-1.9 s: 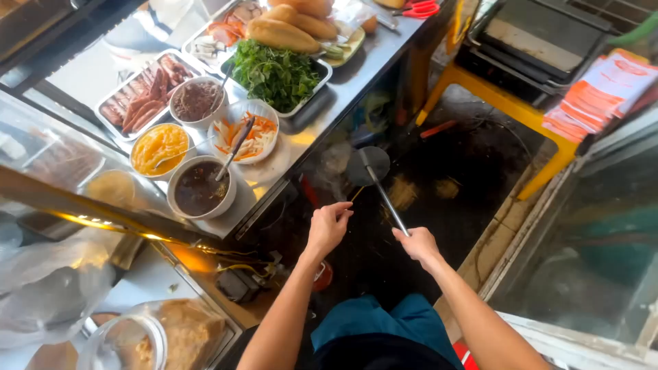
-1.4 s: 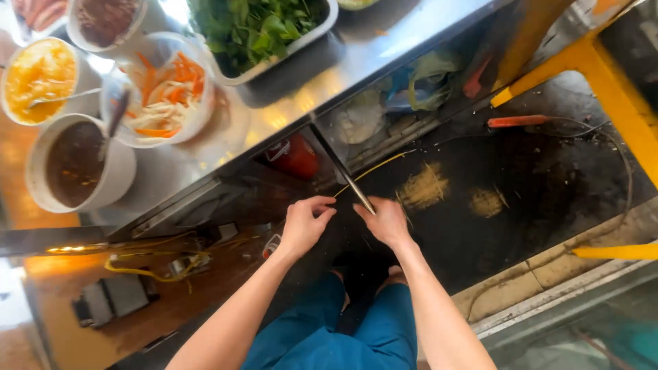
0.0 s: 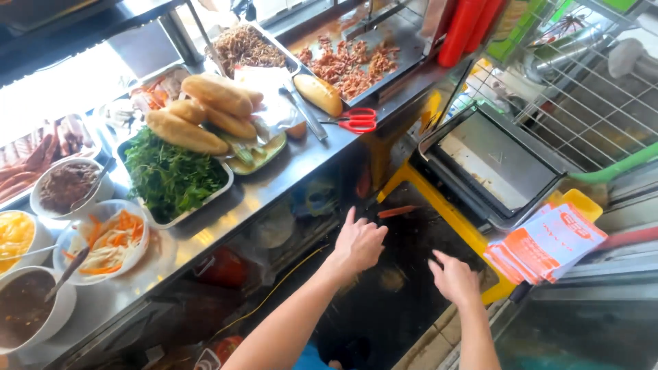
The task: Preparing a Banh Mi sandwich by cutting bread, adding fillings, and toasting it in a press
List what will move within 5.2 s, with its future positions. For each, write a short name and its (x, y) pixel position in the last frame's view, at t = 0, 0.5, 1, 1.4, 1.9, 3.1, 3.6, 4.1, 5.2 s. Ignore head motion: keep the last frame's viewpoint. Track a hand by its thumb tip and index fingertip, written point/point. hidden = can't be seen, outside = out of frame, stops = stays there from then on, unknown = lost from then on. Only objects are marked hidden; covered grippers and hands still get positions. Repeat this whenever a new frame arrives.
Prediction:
dark patterned cloth: hidden hidden hidden hidden hidden outside hidden hidden (394, 141)
left hand: (381, 249)/(377, 241) (387, 194)/(382, 191) (429, 161)/(431, 151) (407, 137)/(402, 133) (168, 365)/(170, 346) outside unknown
right hand: (430, 263)/(433, 251) (420, 184)/(429, 184) (466, 153)/(459, 148) (425, 134)/(424, 135) (230, 276)/(262, 258) outside outside outside (414, 122)/(408, 128)

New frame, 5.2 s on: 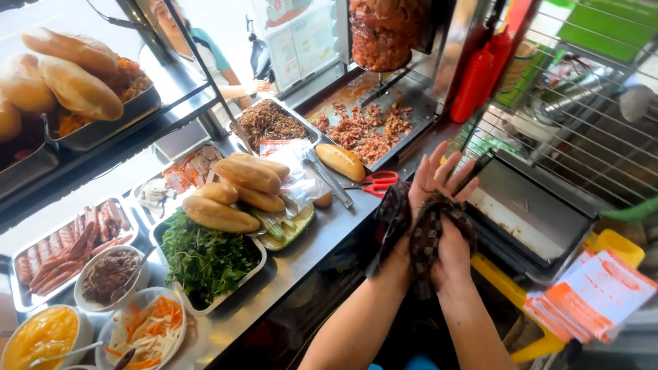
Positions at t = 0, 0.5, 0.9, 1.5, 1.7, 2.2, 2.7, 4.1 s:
dark patterned cloth: (424, 234) (435, 143) (405, 169) (318, 280) (281, 365) outside hidden hidden
left hand: (434, 160)/(447, 145) (452, 148)/(441, 164) (405, 181)/(393, 155) (285, 271)/(286, 269) (243, 347)/(248, 343) outside outside (343, 151)/(336, 153)
right hand: (437, 198)/(430, 201) (390, 144)/(386, 150) (365, 156)/(366, 163) (304, 298)/(299, 299) (294, 346)/(293, 350) outside (233, 360)/(231, 354) (373, 210)/(374, 196)

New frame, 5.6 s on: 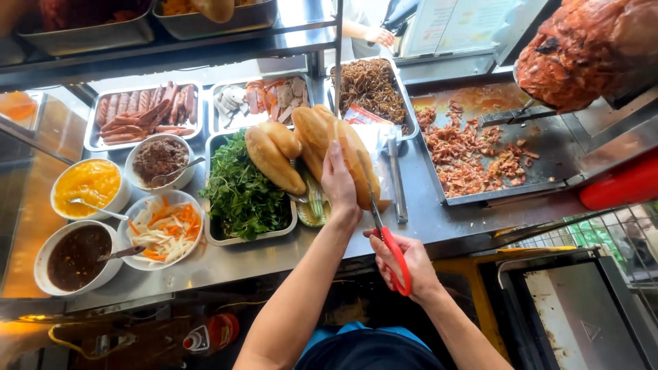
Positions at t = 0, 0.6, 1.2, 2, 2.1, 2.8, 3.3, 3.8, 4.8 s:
red-handled scissors: (386, 241) (393, 233) (398, 217) (412, 193) (433, 215) stops
baguette roll: (357, 166) (364, 175) (371, 185) (367, 205) (377, 207) (384, 211) (381, 205) (388, 196) (204, 213)
left hand: (342, 134)/(338, 138) (358, 153)/(347, 150) (371, 175)/(362, 160) (373, 219)/(368, 183) (384, 226)/(365, 179) (373, 219)/(380, 179) (358, 211)/(383, 192) (375, 229)/(383, 189) (209, 257)/(165, 217)
right hand: (367, 232)/(373, 259) (379, 218)/(381, 248) (397, 202)/(378, 218) (401, 214)/(409, 195) (394, 215)/(420, 173) (393, 217)/(413, 167) (393, 210)/(413, 164) (387, 213)/(399, 173) (226, 223)/(230, 167)

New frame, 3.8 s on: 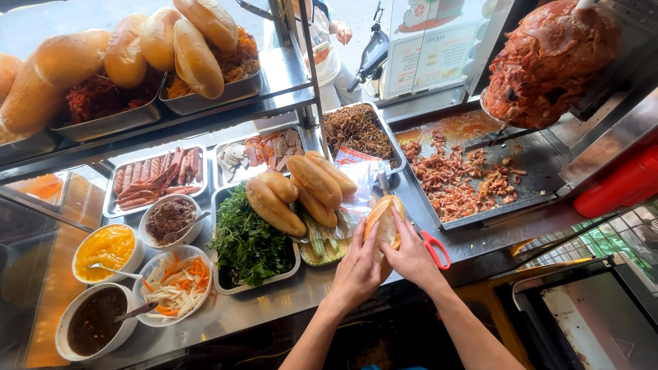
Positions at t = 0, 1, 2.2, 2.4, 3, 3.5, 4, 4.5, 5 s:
baguette roll: (383, 228) (209, 265) (46, 340) (48, 340) (66, 305) (67, 299) (56, 308) (134, 251) (387, 257)
metal spoon: (113, 270) (113, 270) (82, 268) (84, 273) (60, 280) (55, 268) (57, 254) (54, 274) hidden
left hand: (374, 261)/(377, 222) (218, 304)/(177, 270) (89, 345)/(27, 345) (91, 344)/(30, 343) (113, 317)/(43, 301) (113, 319)/(44, 301) (102, 331)/(38, 310) (151, 284)/(88, 258) (355, 271)/(359, 257)
right hand: (385, 245)/(392, 205) (233, 271)/(235, 218) (101, 263)/(99, 261) (102, 261)/(102, 262) (103, 271)/(89, 272) (108, 260)/(94, 264) (114, 241)/(106, 240) (161, 236)/(161, 225) (381, 259)/(407, 246)

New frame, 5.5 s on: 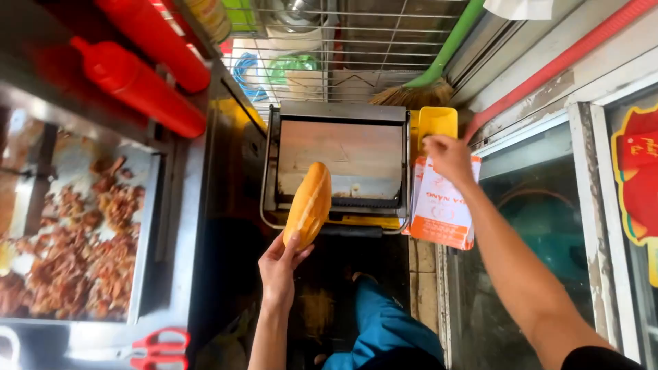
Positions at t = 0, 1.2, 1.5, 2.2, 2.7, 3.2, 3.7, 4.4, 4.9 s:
baguette roll: (307, 207) (343, 148) (346, 147) (342, 159) (334, 167) (337, 165) (333, 168) (326, 161) (326, 168)
orange-handled pastry brush: hidden (447, 126) (450, 121) (366, 146) (365, 122) (378, 127) (449, 130) (453, 114) (360, 136)
left hand: (296, 235)/(296, 225) (334, 174)/(327, 171) (337, 175)/(330, 171) (336, 191)/(324, 182) (324, 199)/(314, 189) (325, 196)/(316, 188) (316, 199)/(316, 195) (309, 194)/(304, 177) (308, 196)/(317, 189)
right hand: (426, 141)/(423, 140) (445, 122)/(447, 127) (447, 118)/(449, 121) (367, 145)/(363, 142) (365, 122)/(363, 121) (379, 128)/(376, 124) (448, 127)/(448, 130) (452, 109)/(450, 112) (361, 135)/(358, 133)

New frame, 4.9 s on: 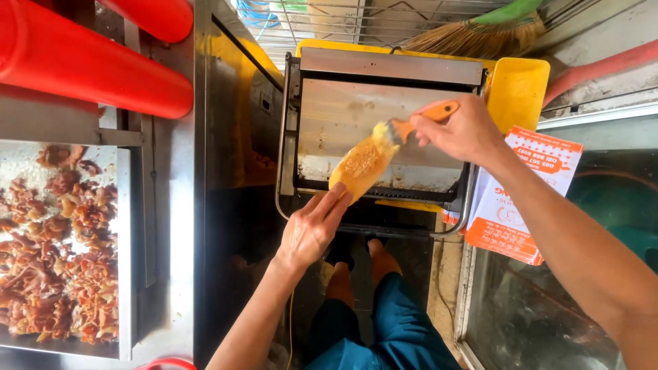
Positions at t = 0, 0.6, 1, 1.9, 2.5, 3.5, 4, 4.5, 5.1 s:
red-handled scissors: hidden hidden hidden outside outside outside (141, 357) outside outside
baguette roll: (362, 168) (363, 161) (366, 159) (301, 292) (331, 151) hidden hidden hidden hidden
orange-handled pastry brush: (414, 122) (399, 159) (464, 127) (493, 130) hidden hidden hidden hidden hidden
metal sandwich press lid: (382, 132) (382, 132) (382, 132) (374, 149) (345, 185) outside outside hidden hidden
left hand: (335, 207)/(349, 197) (336, 201)/(348, 191) (336, 199)/(341, 186) (278, 345)/(278, 330) (321, 179)/(320, 172) (193, 335)/(210, 305) outside outside outside
right hand: (416, 123)/(411, 118) (405, 167)/(395, 158) (463, 143)/(463, 124) (374, 242)/(374, 218) (419, 182)/(422, 139) (222, 280)/(202, 265) (192, 359)/(168, 342) outside/(144, 338) outside

